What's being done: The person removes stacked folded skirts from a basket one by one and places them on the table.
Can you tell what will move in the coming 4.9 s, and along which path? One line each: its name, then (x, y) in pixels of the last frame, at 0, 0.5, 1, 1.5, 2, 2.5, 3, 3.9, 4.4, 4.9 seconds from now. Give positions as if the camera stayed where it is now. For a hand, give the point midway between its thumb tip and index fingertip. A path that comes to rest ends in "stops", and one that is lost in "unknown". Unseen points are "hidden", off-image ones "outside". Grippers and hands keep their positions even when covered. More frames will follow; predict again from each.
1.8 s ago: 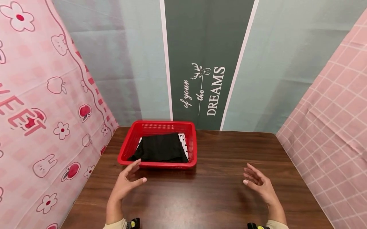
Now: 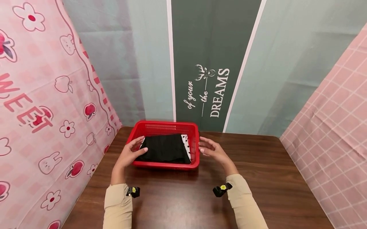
left hand: (147, 144) (149, 142) (149, 143) (153, 147) (156, 149) (158, 147) (158, 149) (157, 141) (155, 136) (155, 136)
right hand: (205, 144) (195, 141) (184, 142) (182, 148) (178, 152) (177, 152) (175, 151) (181, 139) (184, 135) (186, 134)

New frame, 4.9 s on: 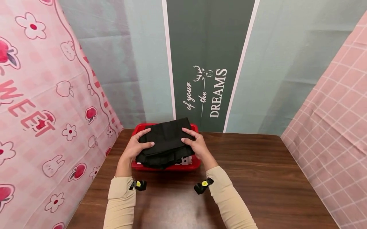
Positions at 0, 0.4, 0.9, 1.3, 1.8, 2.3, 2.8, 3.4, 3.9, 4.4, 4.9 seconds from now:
black folded skirt: (166, 143) (171, 145) (185, 149) (197, 151) (211, 152) (222, 153) (233, 153) (236, 157) (246, 160) (240, 161) (236, 164)
left hand: (154, 137) (159, 139) (173, 142) (185, 145) (199, 147) (211, 148) (225, 149) (227, 153) (239, 156) (231, 157) (227, 164)
right hand: (185, 135) (192, 138) (207, 143) (220, 146) (235, 149) (248, 151) (264, 151) (262, 155) (274, 155) (263, 157) (259, 158)

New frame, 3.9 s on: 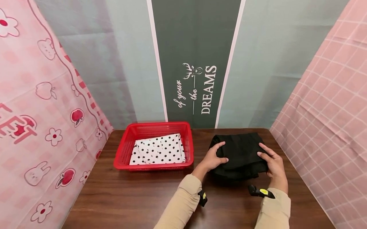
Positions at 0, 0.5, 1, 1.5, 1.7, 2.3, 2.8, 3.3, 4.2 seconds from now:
black folded skirt: (238, 155) (232, 157) (228, 160) (228, 160) (229, 161) (232, 161) stops
left hand: (232, 152) (224, 153) (219, 160) (222, 163) (223, 163) (223, 158) (222, 154) (219, 156) (179, 152)
right hand: (264, 149) (254, 151) (250, 153) (252, 157) (252, 157) (258, 154) (258, 153) (255, 157) (226, 154)

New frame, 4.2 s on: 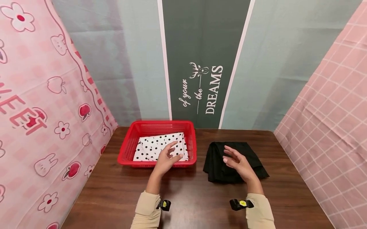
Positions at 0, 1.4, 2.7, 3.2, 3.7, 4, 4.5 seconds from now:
left hand: (183, 150) (148, 136) (150, 142) (153, 145) (152, 143) (152, 146) (148, 141)
right hand: (230, 155) (189, 134) (180, 145) (177, 148) stops

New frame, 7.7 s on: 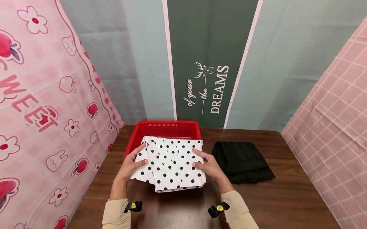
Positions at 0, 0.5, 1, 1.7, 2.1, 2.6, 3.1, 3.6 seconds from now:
white polka-dot folded skirt: (170, 163) (170, 172) (171, 176) (168, 174) (162, 184) (160, 194) (163, 189) (163, 188)
left hand: (149, 153) (148, 162) (149, 167) (146, 167) (139, 176) (137, 184) (142, 179) (142, 179)
right hand: (195, 158) (197, 166) (197, 171) (191, 172) (186, 183) (184, 194) (186, 188) (185, 186)

